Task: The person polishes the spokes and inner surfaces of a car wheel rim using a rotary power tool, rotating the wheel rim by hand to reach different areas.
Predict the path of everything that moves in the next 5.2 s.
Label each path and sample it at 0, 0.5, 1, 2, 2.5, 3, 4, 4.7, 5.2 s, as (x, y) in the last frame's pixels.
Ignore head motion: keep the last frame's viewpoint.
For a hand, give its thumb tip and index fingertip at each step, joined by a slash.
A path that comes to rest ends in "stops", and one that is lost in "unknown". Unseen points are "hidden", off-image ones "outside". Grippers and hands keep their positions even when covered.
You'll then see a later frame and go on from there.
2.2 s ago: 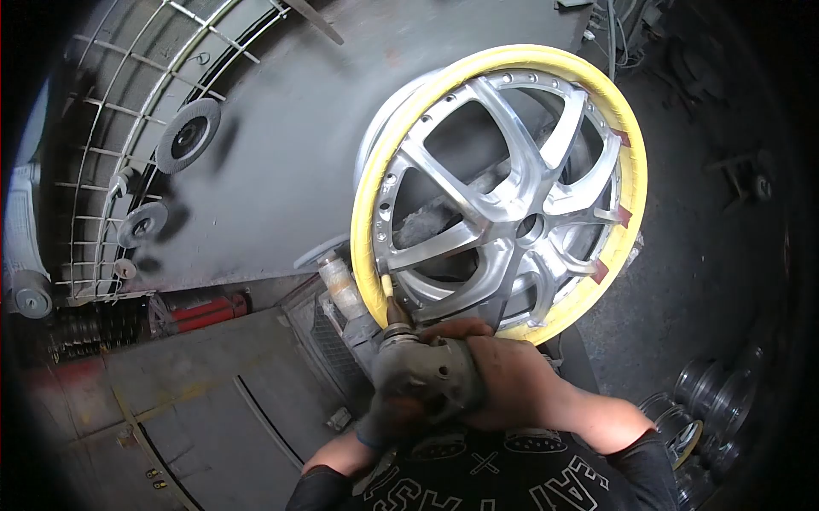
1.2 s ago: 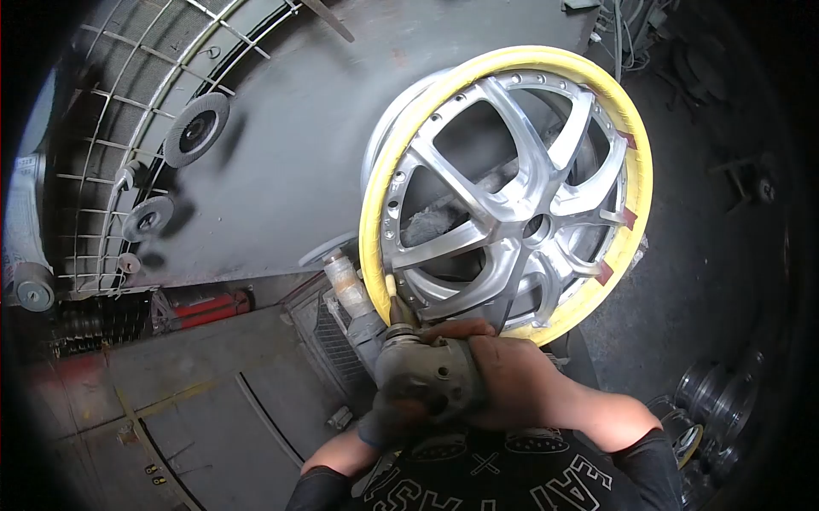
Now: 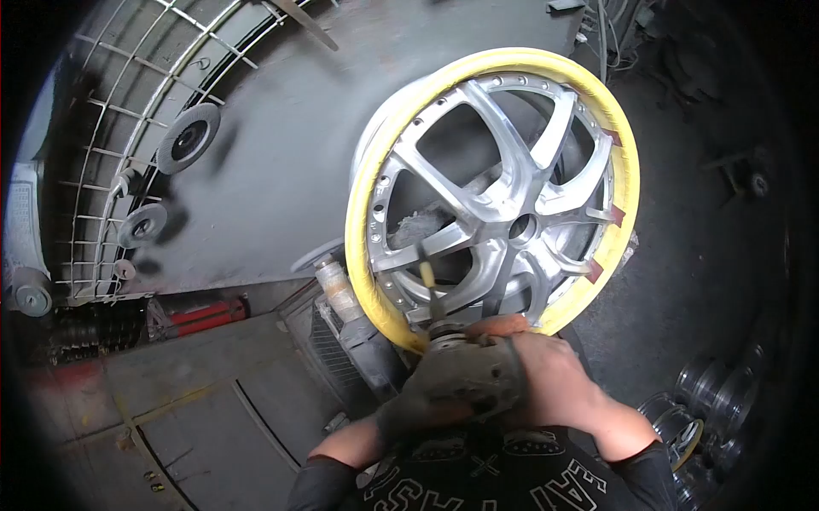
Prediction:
grey rotary power tool: (463, 364) (481, 356) (455, 371) (433, 372) (516, 331) (423, 362) (453, 351) (489, 362) (533, 371)
left hand: (484, 399)/(504, 343) (485, 397)/(504, 344) (491, 387)/(503, 332) (469, 364)/(483, 328) (530, 371)/(536, 308) (446, 396)/(470, 324) (473, 393)/(489, 326) (483, 425)/(506, 353) (446, 387)/(435, 342)
right hand: (495, 402)/(503, 355) (505, 397)/(516, 347) (487, 405)/(491, 355) (461, 402)/(467, 361) (533, 382)/(543, 318) (455, 406)/(463, 352) (485, 394)/(495, 340) (510, 417)/(512, 341) (540, 408)/(549, 343)

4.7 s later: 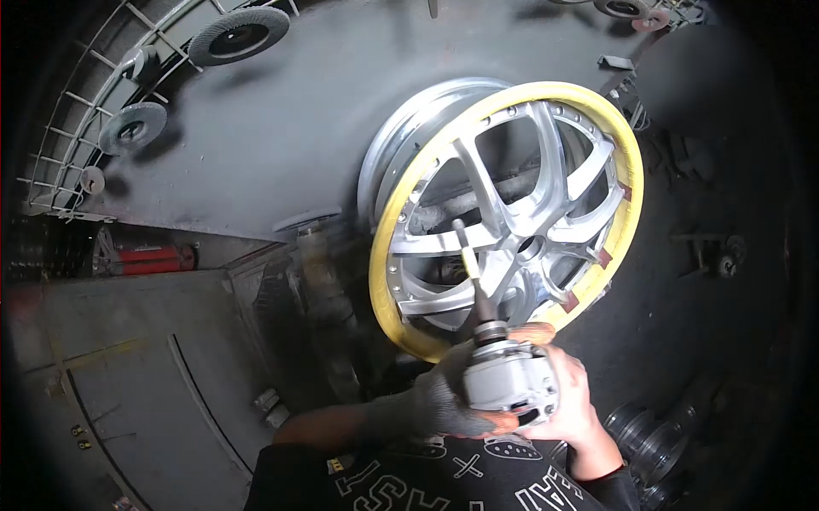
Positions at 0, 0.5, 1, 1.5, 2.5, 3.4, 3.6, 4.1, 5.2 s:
grey rotary power tool: (504, 367) (532, 381) (526, 383) (525, 374) (534, 378) (534, 376) (536, 376) (540, 377) (530, 377)
left hand: (505, 428)/(523, 360) (447, 387)/(449, 340) (393, 264)/(419, 220) (399, 257)/(415, 230) (398, 249)/(384, 248) (410, 257)/(395, 250) (413, 251)/(399, 239) (399, 264)/(385, 259) (391, 251)/(380, 271)
right hand: (508, 422)/(525, 350) (532, 416)/(550, 357) (540, 409)/(541, 359) (551, 399)/(538, 348) (565, 404)/(547, 348) (565, 400)/(544, 347) (565, 401)/(547, 347) (566, 398)/(552, 347) (555, 404)/(544, 351)

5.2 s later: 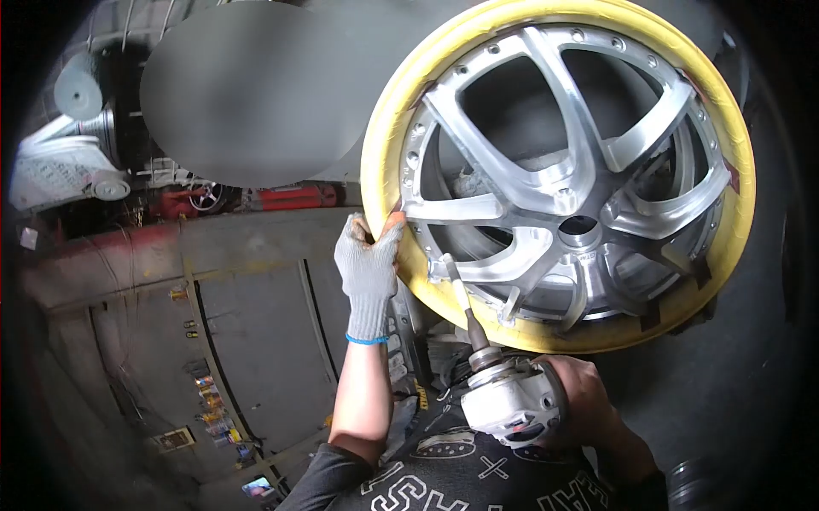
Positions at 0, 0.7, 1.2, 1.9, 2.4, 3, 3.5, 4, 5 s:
grey rotary power tool: (504, 388) (501, 405) (474, 378) (473, 362) (419, 356) (464, 355) (439, 334) (472, 355) (471, 366)
left hand: (397, 214)/(385, 231) (365, 248)/(342, 238) (416, 405)/(492, 362) (434, 373)/(475, 363) (367, 353)/(429, 336) (443, 369)/(471, 349) (426, 359)/(430, 340) (432, 335)/(501, 332) (435, 349)/(476, 360)
right hand: (519, 434)/(534, 368) (489, 451)/(512, 383) (467, 422)/(503, 363) (462, 402)/(502, 348) (443, 399)/(459, 341) (465, 400)/(496, 341) (424, 388)/(438, 320) (474, 405)/(510, 346) (481, 408)/(515, 355)

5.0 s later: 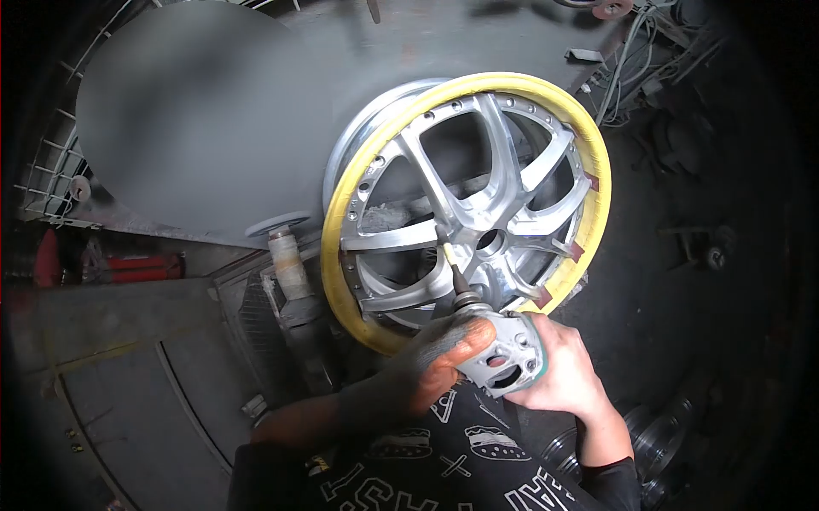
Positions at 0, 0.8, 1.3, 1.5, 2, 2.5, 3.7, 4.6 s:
grey rotary power tool: (495, 342) (414, 357) (477, 353) (431, 363) (433, 358) (466, 347) (448, 350) (471, 359)
left hand: (485, 329)/(508, 328) (382, 341)/(414, 337) (471, 345)/(481, 344) (434, 378)/(435, 366) (426, 374)/(433, 341) (445, 319)/(474, 333) (424, 330)/(450, 331) (434, 420)/(459, 374)
right hand: (503, 381)/(516, 323) (447, 386)/(450, 330) (501, 381)/(511, 327) (463, 390)/(468, 335) (468, 395)/(470, 326) (494, 377)/(500, 312) (479, 385)/(483, 318) (469, 413)/(494, 342)

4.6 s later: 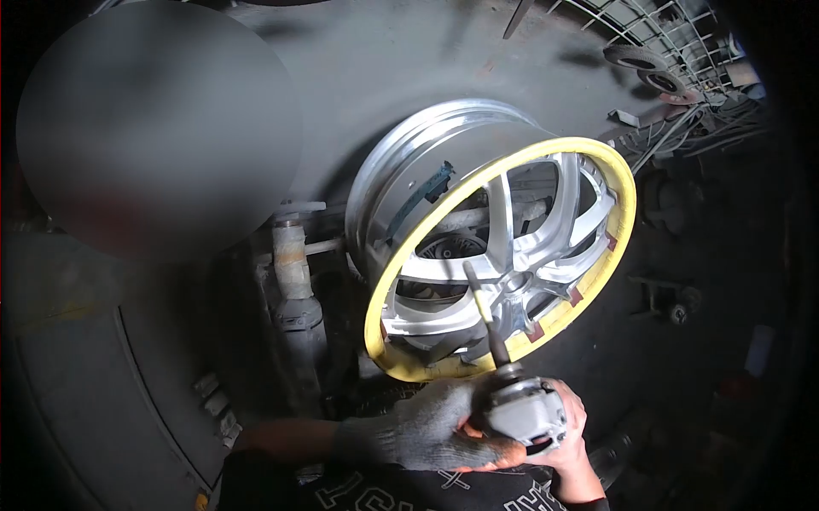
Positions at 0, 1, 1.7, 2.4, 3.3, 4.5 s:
grey rotary power tool: (521, 402) (531, 406) (538, 411) (516, 414) (598, 376) (611, 308)
silver wheel rim with yellow taped edge: (494, 249) (489, 245) (485, 241) (499, 251) (496, 235) (503, 227)
left hand: (511, 463)/(516, 417) (424, 262)/(392, 240) (395, 277)/(370, 272) (401, 296)/(371, 272) (408, 300)/(396, 279) (566, 335)/(547, 312)
right hand: (500, 445)/(533, 386) (537, 440)/(547, 379) (537, 448)/(557, 386) (511, 456)/(529, 389) (578, 412)/(596, 356) (622, 320)/(602, 285)

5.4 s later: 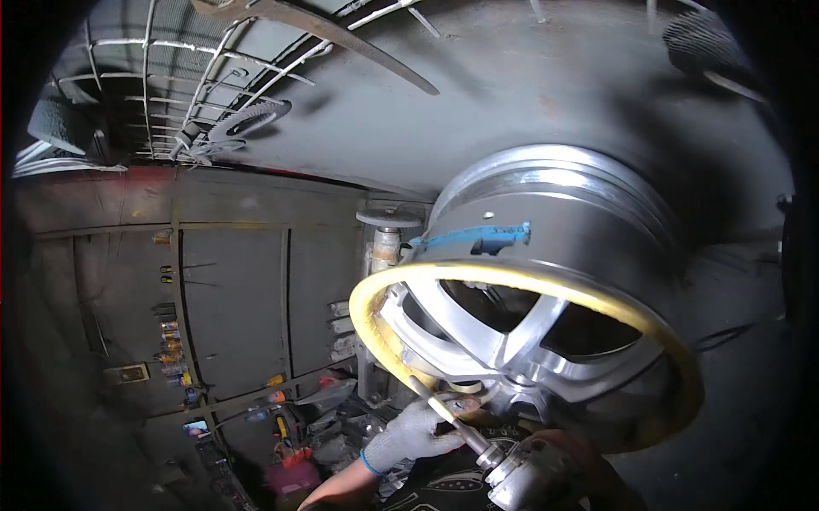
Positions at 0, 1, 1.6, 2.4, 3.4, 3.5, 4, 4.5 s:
grey rotary power tool: (518, 473) (443, 505) (439, 477) (427, 510) (445, 480) (440, 483) (432, 504) (459, 469)
left hand: (469, 439)/(473, 408) outside/(471, 508) (374, 486)/(466, 484) outside (402, 470)/(459, 486) (391, 476)/(453, 492) (367, 505)/(461, 509) (437, 445)/(483, 466)
right hand: (531, 489)/(534, 439) (412, 509)/(468, 496) (407, 481)/(460, 474) (410, 506)/(457, 498) (421, 489)/(478, 469) (417, 494)/(475, 473) (414, 504)/(469, 492) (429, 477)/(478, 458)

